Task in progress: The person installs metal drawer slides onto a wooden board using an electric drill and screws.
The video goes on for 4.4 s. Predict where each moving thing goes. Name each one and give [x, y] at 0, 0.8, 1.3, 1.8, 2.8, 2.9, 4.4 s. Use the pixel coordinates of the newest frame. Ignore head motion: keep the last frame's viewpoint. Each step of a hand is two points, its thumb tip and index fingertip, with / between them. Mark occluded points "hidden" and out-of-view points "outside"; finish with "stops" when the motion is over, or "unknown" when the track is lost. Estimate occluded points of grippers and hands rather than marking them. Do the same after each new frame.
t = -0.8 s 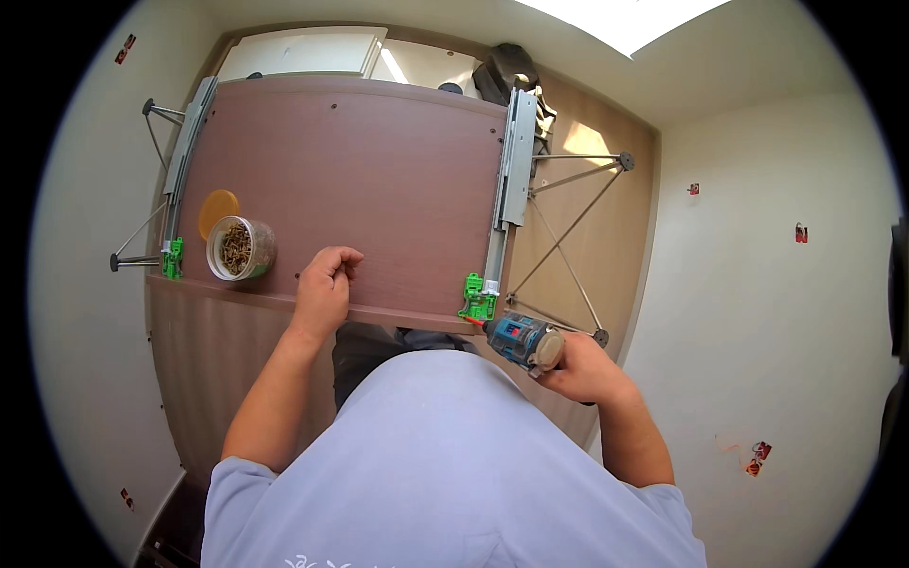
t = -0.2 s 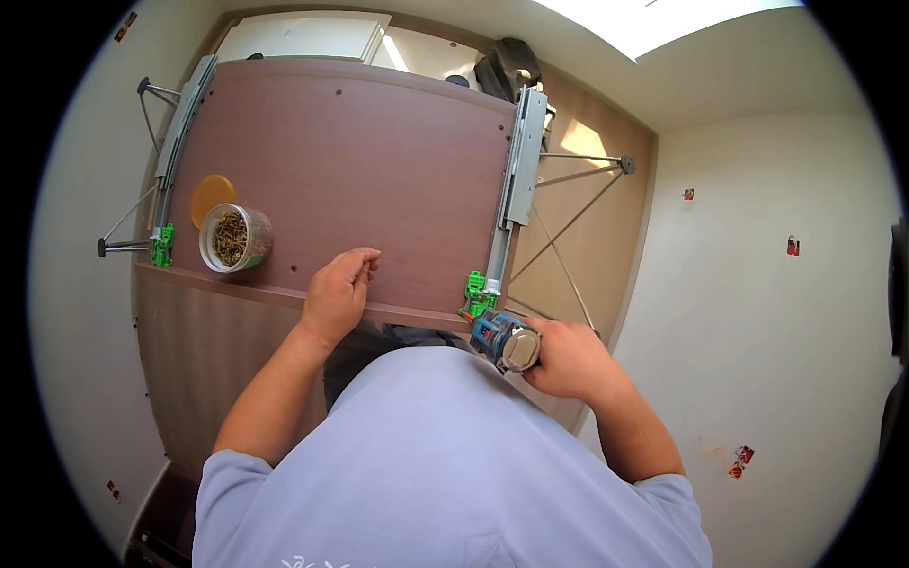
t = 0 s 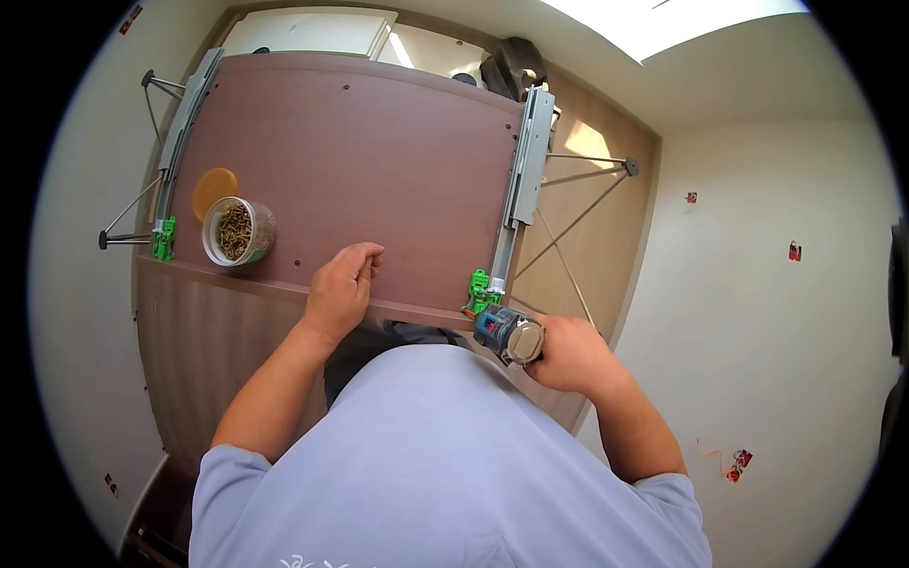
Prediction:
blue cordless drill: [507, 334] [576, 358] [581, 365] [566, 318] [571, 324] [573, 328] [184, 396]
left hand: [368, 258]/[377, 251] [435, 327]/[435, 307] [459, 342]/[460, 314] [367, 304]/[357, 295] [354, 323]/[350, 317] [355, 327]/[352, 321] [131, 303]/[138, 310]
right hand: [532, 362]/[527, 335] [575, 400]/[570, 369] [576, 411]/[568, 375] [572, 357]/[570, 336] [566, 362]/[566, 338] [569, 368]/[569, 344] [181, 424]/[176, 395]

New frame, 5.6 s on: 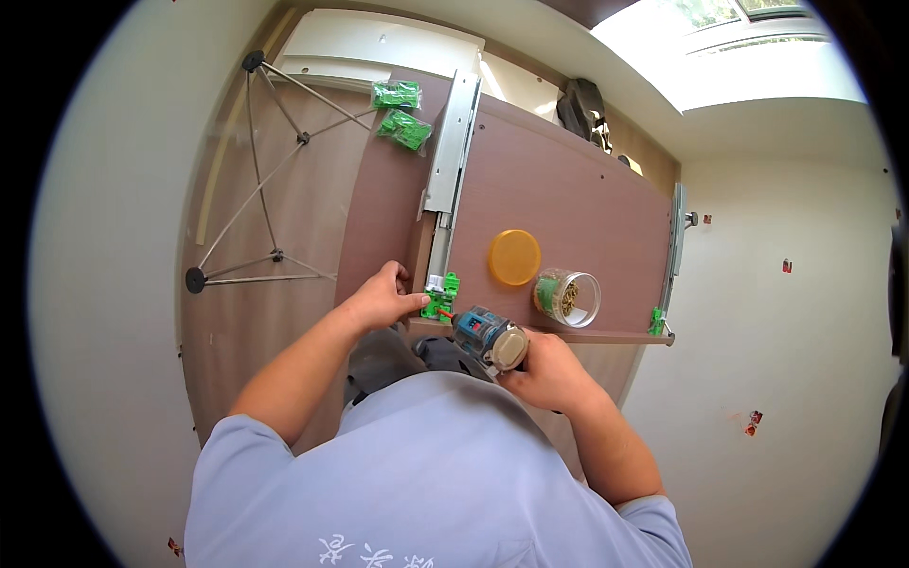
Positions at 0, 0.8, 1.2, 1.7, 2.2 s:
blue cordless drill: [489, 338] [461, 334] [451, 333] [483, 325] [489, 331]
right hand: [502, 370]/[497, 346] [480, 370]/[479, 344] [475, 367]/[474, 341] [487, 363]/[487, 341] [494, 364]/[493, 343]

